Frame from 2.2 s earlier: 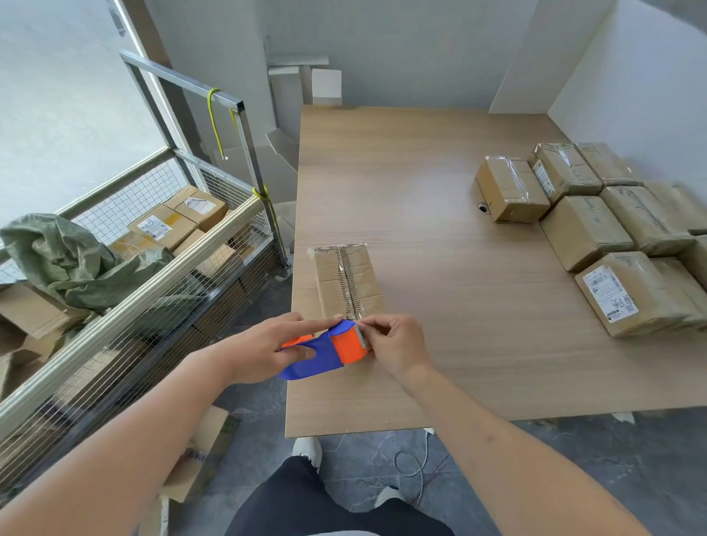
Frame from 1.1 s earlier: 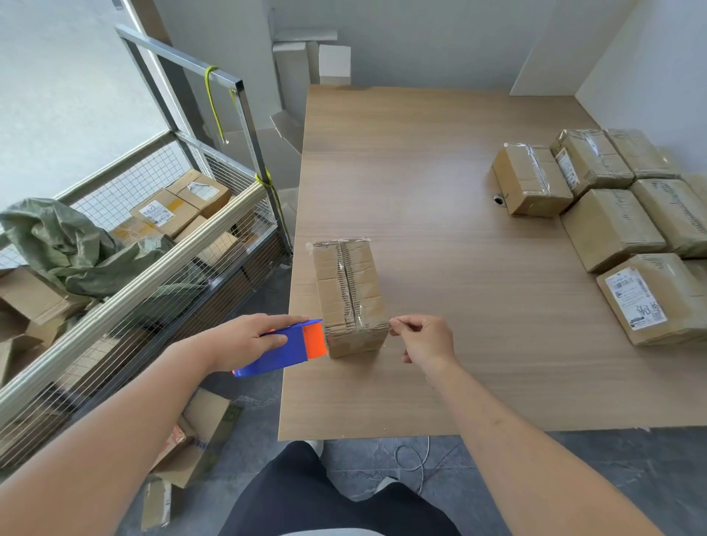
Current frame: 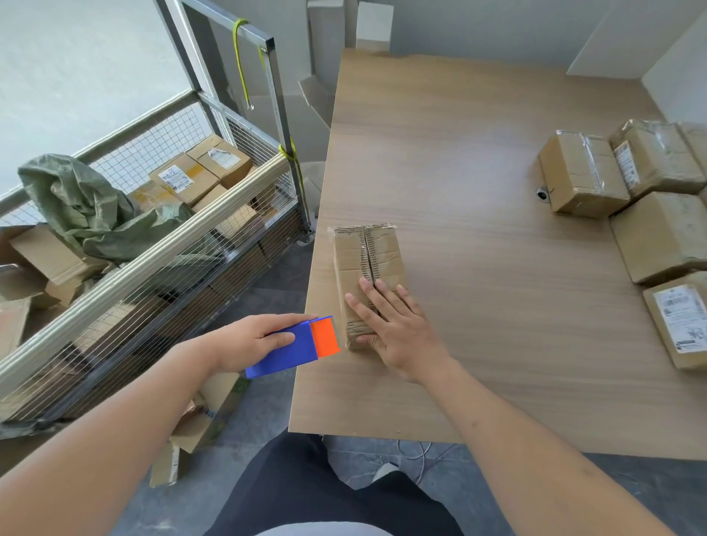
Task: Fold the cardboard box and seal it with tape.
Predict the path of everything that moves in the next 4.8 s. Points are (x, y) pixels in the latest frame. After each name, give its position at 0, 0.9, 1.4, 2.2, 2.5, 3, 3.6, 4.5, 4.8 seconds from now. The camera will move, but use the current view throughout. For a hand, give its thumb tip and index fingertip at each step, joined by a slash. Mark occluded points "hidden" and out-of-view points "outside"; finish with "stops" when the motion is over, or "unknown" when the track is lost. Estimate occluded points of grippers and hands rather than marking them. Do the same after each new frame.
blue and orange tape dispenser: (294, 346) (324, 344) (355, 347) (390, 371) stops
small taped cardboard box: (370, 285) (387, 282) (406, 288) (418, 296) (421, 301) (431, 300) (456, 312) (462, 336) (461, 329)
left hand: (291, 333)/(316, 315) (332, 337)/(326, 302) (345, 343)/(348, 313) (400, 344)/(398, 328) (384, 347)/(403, 324) (388, 342)/(411, 310) (404, 353)/(438, 323) (416, 340)/(427, 310) (428, 377)/(426, 314)
right hand: (360, 336)/(355, 294) (363, 332)/(368, 306) (365, 350)/(385, 302) (424, 345)/(419, 330) (457, 343)/(435, 322) (451, 343)/(460, 317) (468, 338)/(476, 311) (489, 361)/(486, 303) (484, 342)/(477, 289)

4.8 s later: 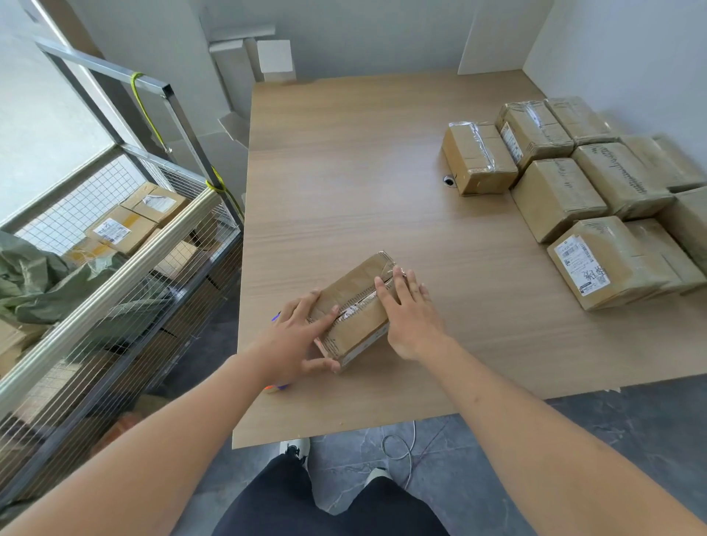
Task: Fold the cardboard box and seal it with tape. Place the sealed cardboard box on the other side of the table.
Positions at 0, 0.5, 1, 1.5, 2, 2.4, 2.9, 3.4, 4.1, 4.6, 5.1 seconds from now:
small taped cardboard box: (356, 309) (361, 308) (361, 306) (354, 297) (345, 294) (345, 292) (341, 288) (341, 289) (343, 284) (379, 249) (461, 204)
left hand: (340, 361)/(337, 305) (341, 367)/(335, 315) (338, 359)/(339, 311) (339, 354)/(337, 314) (328, 345)/(338, 321) (325, 346)/(341, 321) (293, 329)/(308, 292) (294, 325)/(302, 289) (297, 301)/(301, 264) (329, 256)/(328, 212) (372, 180)/(366, 122)
right hand: (397, 320)/(381, 273) (353, 364)/(351, 334) (348, 371)/(351, 336) (349, 358)/(350, 322) (377, 338)/(356, 317) (358, 334)/(354, 296) (316, 338)/(337, 287) (313, 330)/(335, 290) (318, 315)/(348, 264) (351, 271)/(382, 219) (421, 213)/(461, 154)

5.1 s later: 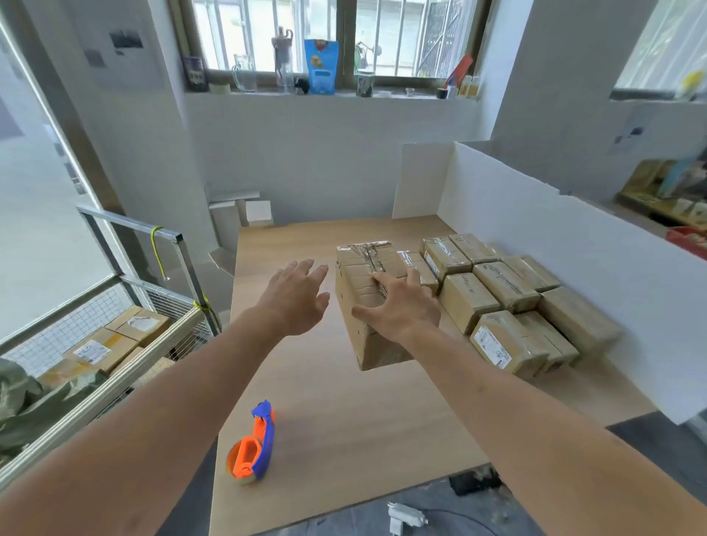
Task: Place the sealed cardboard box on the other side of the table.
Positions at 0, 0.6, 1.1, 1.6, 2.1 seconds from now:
small taped cardboard box: (376, 303) (427, 279) (518, 287) (492, 293) (453, 292)
left hand: (326, 293)/(322, 262) (372, 266)/(368, 237) (464, 276)/(452, 256) (451, 282)/(442, 268) (427, 288)/(421, 280)
right hand: (353, 308)/(374, 277) (403, 274)/(427, 250) (501, 282)/(509, 263) (477, 290)/(484, 276) (440, 293)/(450, 281)

